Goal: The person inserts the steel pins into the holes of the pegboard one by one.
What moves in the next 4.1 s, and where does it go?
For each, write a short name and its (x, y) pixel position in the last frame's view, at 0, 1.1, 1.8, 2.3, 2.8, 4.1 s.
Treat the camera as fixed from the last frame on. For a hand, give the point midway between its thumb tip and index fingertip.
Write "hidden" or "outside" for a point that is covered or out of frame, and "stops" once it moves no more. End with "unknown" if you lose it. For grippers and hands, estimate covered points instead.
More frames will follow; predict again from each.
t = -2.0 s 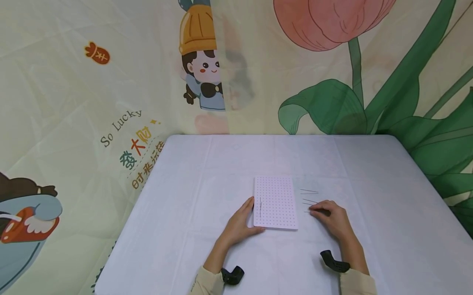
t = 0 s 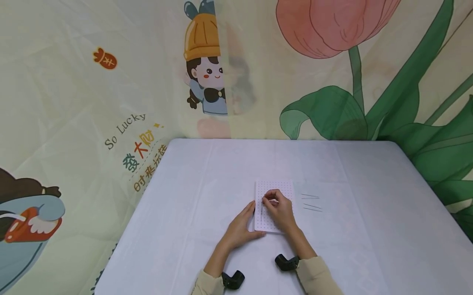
thin steel pin: (313, 210) (313, 210) (313, 210) (313, 210) (311, 209) (302, 201)
right hand: (263, 198) (260, 201) (273, 201) (312, 205) (311, 209) (302, 200)

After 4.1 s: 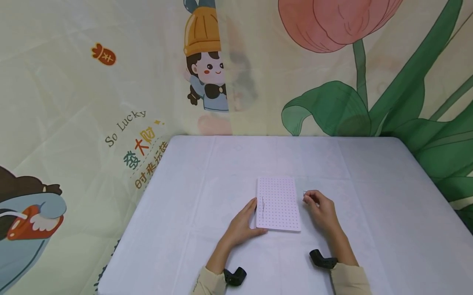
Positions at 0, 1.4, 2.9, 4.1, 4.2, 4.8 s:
thin steel pin: (304, 198) (263, 200) stops
right hand: (304, 197) (262, 193) (270, 196) (313, 203) (313, 204) (315, 200)

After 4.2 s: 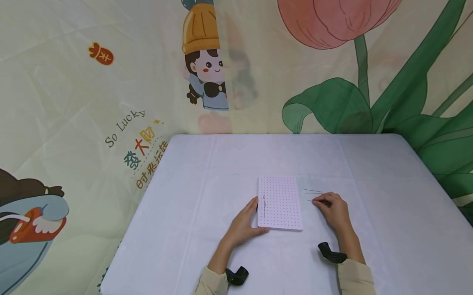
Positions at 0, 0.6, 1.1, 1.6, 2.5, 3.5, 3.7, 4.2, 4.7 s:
thin steel pin: (313, 201) (315, 198) (303, 197) (277, 194) (264, 195) stops
right hand: (314, 202) (317, 198) (305, 190) (280, 186) (264, 188) (263, 191) (263, 192) (263, 190) (288, 186)

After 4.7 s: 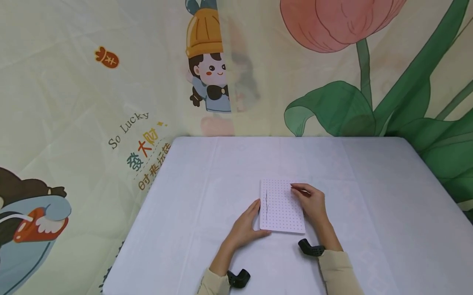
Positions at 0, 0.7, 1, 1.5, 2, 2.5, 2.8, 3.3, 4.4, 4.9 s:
thin steel pin: (315, 196) (315, 196) (315, 196) (311, 198) (312, 199) (299, 192) (284, 191) (268, 193) stops
right hand: (291, 188) (313, 193) (314, 195) (313, 200) (314, 200) (299, 187) (283, 185) (268, 186) (266, 191) (291, 183)

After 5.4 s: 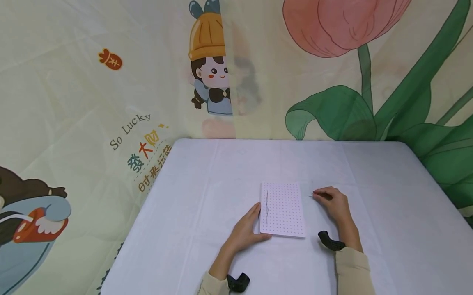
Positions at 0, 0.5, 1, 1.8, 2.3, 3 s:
thin steel pin: (313, 197) (313, 197) (313, 196) (304, 190) (273, 192) (267, 195)
right hand: (314, 194) (313, 197) (313, 195) (306, 183) (274, 185) (267, 188)

